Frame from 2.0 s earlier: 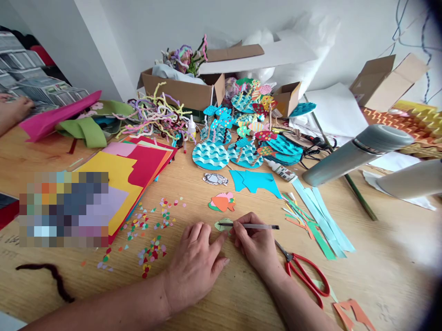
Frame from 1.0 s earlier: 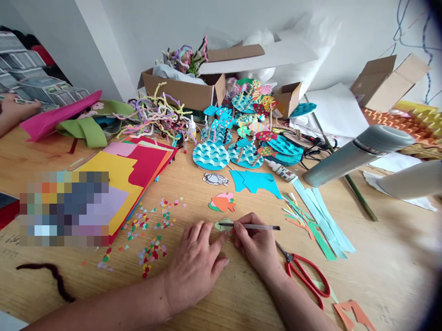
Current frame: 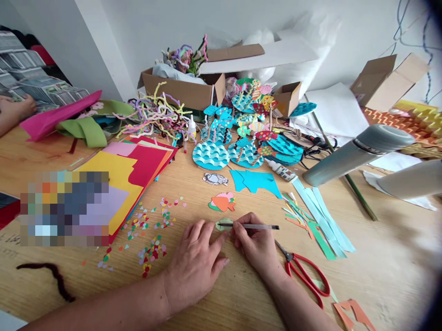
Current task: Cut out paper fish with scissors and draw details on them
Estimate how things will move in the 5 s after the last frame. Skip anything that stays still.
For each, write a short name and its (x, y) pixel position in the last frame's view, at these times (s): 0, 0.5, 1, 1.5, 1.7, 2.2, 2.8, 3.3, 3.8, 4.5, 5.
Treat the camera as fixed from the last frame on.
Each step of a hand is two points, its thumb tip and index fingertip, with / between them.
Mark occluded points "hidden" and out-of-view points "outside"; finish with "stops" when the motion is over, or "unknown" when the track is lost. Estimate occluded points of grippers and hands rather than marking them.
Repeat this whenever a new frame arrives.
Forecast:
black pen: (249, 226) (250, 226) (250, 225) (250, 225) (250, 225) (250, 225) (251, 225) (275, 237) (249, 225) (252, 224) (271, 229)
left hand: (227, 259)/(228, 234) (227, 259)/(227, 234) (227, 259)/(227, 234) (227, 259)/(227, 235) (227, 258)/(227, 234) (227, 259)/(228, 234) (227, 258)/(228, 233) (227, 257)/(229, 234) (226, 255)/(226, 236) (222, 248)/(220, 245) (222, 249)/(227, 233)
right hand: (232, 220)/(236, 229) (233, 221)/(237, 229) (233, 221)/(237, 229) (233, 220)/(237, 229) (233, 220)/(237, 229) (232, 219)/(236, 229) (234, 219)/(238, 228) (260, 215)/(252, 207) (241, 223)/(231, 213) (244, 223)/(237, 212) (259, 219)/(257, 211)

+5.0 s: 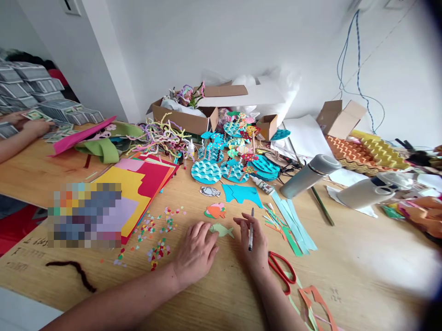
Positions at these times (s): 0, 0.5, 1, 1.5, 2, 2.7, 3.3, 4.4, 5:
black pen: (251, 230) (258, 231) (249, 236) (239, 243) (239, 245) stops
right hand: (243, 222)/(242, 217) (249, 220)/(248, 215) (242, 229)/(234, 228) (229, 234)/(231, 239) (231, 237)/(232, 241) (230, 238)/(229, 244) stops

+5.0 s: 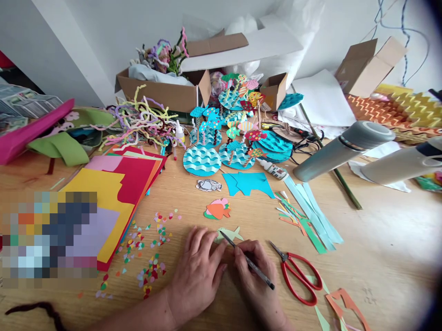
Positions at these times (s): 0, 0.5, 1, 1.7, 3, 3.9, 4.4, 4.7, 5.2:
black pen: (247, 259) (247, 260) (247, 259) (248, 259) (250, 258) (251, 259) (252, 259) (253, 259) (265, 262)
left hand: (223, 262)/(229, 243) (224, 263)/(229, 244) (224, 263)/(229, 243) (223, 262)/(229, 243) (222, 262)/(230, 243) (224, 262)/(230, 242) (223, 261)/(230, 242) (223, 261)/(230, 242) (221, 260)/(225, 234)
right hand: (238, 249)/(238, 258) (238, 249)/(238, 258) (238, 249)/(238, 258) (239, 249)/(240, 259) (242, 248)/(241, 257) (243, 248)/(243, 258) (243, 249)/(243, 257) (244, 248)/(245, 256) (255, 249)/(258, 249)

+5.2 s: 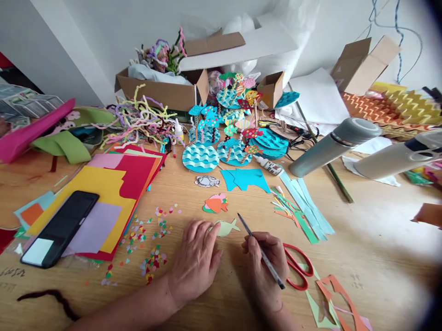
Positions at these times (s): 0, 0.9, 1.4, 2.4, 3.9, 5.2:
black pen: (260, 250) (246, 247) (248, 243) (242, 222) (243, 229) (258, 225)
light green paper fish: (225, 228) (222, 239) (222, 237) (222, 234) (220, 237) (188, 195)
left hand: (219, 250)/(222, 226) (207, 256)/(217, 248) (207, 268)/(218, 251) (212, 244)/(216, 247) (209, 242)/(212, 237) (178, 198)/(181, 191)
right hand: (251, 238)/(253, 239) (238, 243)/(230, 232) (244, 244)/(234, 230) (239, 229)/(229, 214) (237, 236)/(229, 222) (245, 223)/(245, 213)

